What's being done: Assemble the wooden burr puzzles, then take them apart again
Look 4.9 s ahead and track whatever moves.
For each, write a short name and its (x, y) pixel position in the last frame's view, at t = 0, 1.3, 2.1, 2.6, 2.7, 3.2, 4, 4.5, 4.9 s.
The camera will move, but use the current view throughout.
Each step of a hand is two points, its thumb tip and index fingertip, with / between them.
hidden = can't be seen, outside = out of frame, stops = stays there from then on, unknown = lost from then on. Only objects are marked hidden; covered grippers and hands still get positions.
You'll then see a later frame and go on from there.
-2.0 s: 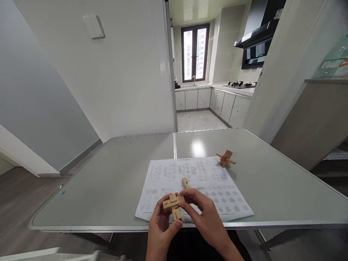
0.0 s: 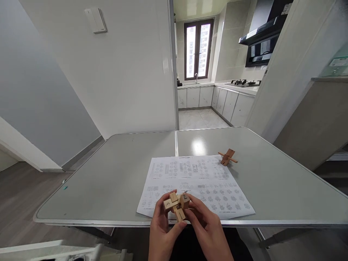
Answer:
light wooden burr puzzle: (174, 205) (186, 213) (191, 225) (229, 185) (236, 182) (235, 171) stops
light notched wooden block: (185, 200) (190, 211) hidden hidden hidden hidden hidden hidden hidden
left hand: (182, 217)/(171, 194) (197, 232)/(183, 202) (202, 247)/(188, 209) (169, 204)/(168, 188) (162, 197)/(161, 184) (157, 195)/(156, 183) (155, 194)/(155, 185) stops
right hand: (187, 209)/(181, 195) (195, 209)/(188, 199) (194, 207)/(190, 222) (235, 178)/(233, 186) (241, 174)/(240, 184) (239, 168)/(241, 173) (229, 184)/(228, 187) stops

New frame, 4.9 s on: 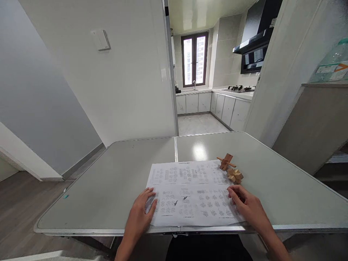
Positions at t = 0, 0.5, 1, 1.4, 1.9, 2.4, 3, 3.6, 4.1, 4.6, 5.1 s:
brown wooden slat puzzle: (226, 162) (226, 162) (226, 162) (226, 162) (226, 162) (226, 162) (226, 162) (216, 160) (209, 159) (182, 172) (180, 176)
left hand: (155, 200)/(157, 195) (155, 200)/(156, 195) (155, 200)/(156, 195) (155, 200)/(156, 195) (155, 200)/(156, 195) (155, 200)/(156, 195) (155, 200)/(157, 196) (155, 201)/(157, 196) (156, 201)/(157, 195) (184, 189)/(175, 163) (184, 188)/(181, 167)

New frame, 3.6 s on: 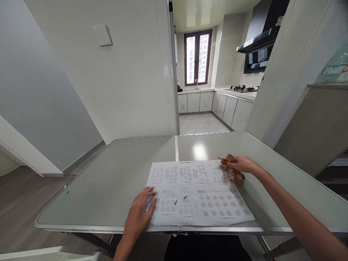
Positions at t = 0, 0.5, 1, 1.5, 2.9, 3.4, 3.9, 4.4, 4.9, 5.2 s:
brown wooden slat puzzle: (218, 160) (210, 159) (183, 171) (181, 175) (182, 178) stops
left hand: (155, 199)/(157, 194) (156, 199)/(157, 194) (185, 189)/(176, 162) (184, 187)/(182, 166) (183, 188)/(183, 168) (183, 188)/(184, 168) (183, 187)/(183, 167) (185, 191)/(184, 169) (185, 190)/(183, 168) (184, 186)/(182, 166)

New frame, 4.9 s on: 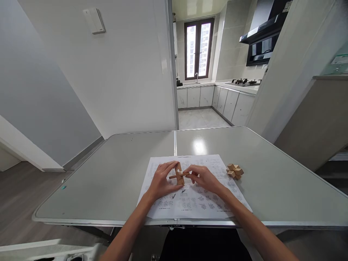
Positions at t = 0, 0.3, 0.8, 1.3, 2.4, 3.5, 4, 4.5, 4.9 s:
brown wooden slat puzzle: (179, 174) (179, 173) (182, 174) (172, 168) (177, 172) stops
brown notched wooden slat: hidden hidden hidden (187, 168) (181, 179) stops
left hand: (182, 184)/(180, 162) (181, 181)/(180, 161) (184, 181)/(183, 163) (176, 173)/(171, 156) (183, 180)/(176, 160) (175, 171)/(182, 167) stops
right hand: (186, 175)/(183, 175) (185, 177)/(183, 172) (181, 185)/(180, 162) (185, 176)/(187, 160) (186, 171)/(184, 172) (192, 167)/(188, 169) stops

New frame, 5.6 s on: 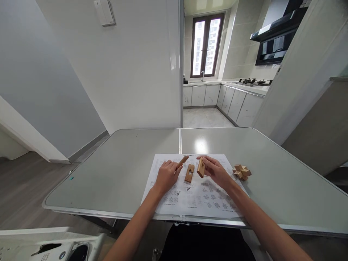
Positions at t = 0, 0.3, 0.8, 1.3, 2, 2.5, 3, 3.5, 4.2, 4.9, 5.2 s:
light wooden burr puzzle: (242, 172) (242, 172) (242, 172) (242, 172) (242, 172) (242, 172) (242, 172) (241, 169) (203, 180) (183, 200) (184, 203)
brown wooden slat puzzle: (183, 161) (182, 164) (183, 170) (184, 172) (182, 165) (163, 160) stops
brown notched wooden slat: (189, 173) (189, 173) (189, 173) (191, 172) hidden hidden (163, 161) stops
brown slotted wooden slat: (201, 167) (197, 173) (197, 175) (197, 176) (187, 165) (169, 159) stops
left hand: (180, 166)/(180, 170) (181, 167)/(180, 174) (184, 171)/(178, 177) (190, 177)/(187, 168) (186, 169)/(186, 160) (169, 162)/(170, 154) (186, 192)/(191, 182) (174, 192)/(177, 192) (180, 194)/(180, 193) (189, 214)/(186, 190) (189, 217)/(187, 196)
right hand: (202, 159)/(196, 162) (198, 160)/(196, 165) (199, 164)/(198, 167) (198, 164)/(196, 166) (197, 164)/(195, 164) (197, 165)/(194, 166) (205, 166)/(202, 167) (243, 169)/(245, 168) (211, 180)/(207, 181) (191, 200)/(189, 199) (192, 202)/(190, 202)

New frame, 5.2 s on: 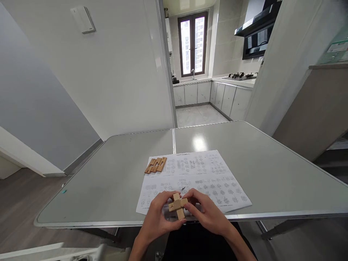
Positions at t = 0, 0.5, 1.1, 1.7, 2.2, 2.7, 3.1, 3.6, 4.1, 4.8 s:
light wooden burr puzzle: (178, 205) (177, 205) (177, 207) (175, 204) (176, 200) (176, 200) (171, 198) (169, 192) (176, 189) (184, 194)
light notched wooden block: hidden hidden hidden hidden (179, 198) (179, 198) (183, 193) (189, 186) (192, 186) (192, 186)
left hand: (184, 219)/(181, 198) (182, 215)/(179, 205) (184, 220)/(181, 208) (184, 215)/(182, 196) (177, 198)/(180, 191) (176, 196)/(179, 191) (171, 193)/(174, 192) (168, 191)/(170, 186) (175, 192)/(178, 182) (182, 199)/(177, 177)
right hand: (185, 203)/(184, 204) (185, 204)/(183, 200) (185, 208)/(182, 205) (182, 211)/(176, 192) (183, 204)/(181, 190) (184, 201)/(181, 189) (187, 197)/(184, 185) (188, 189)/(190, 179) (186, 194)/(185, 189) (195, 192)/(193, 194)

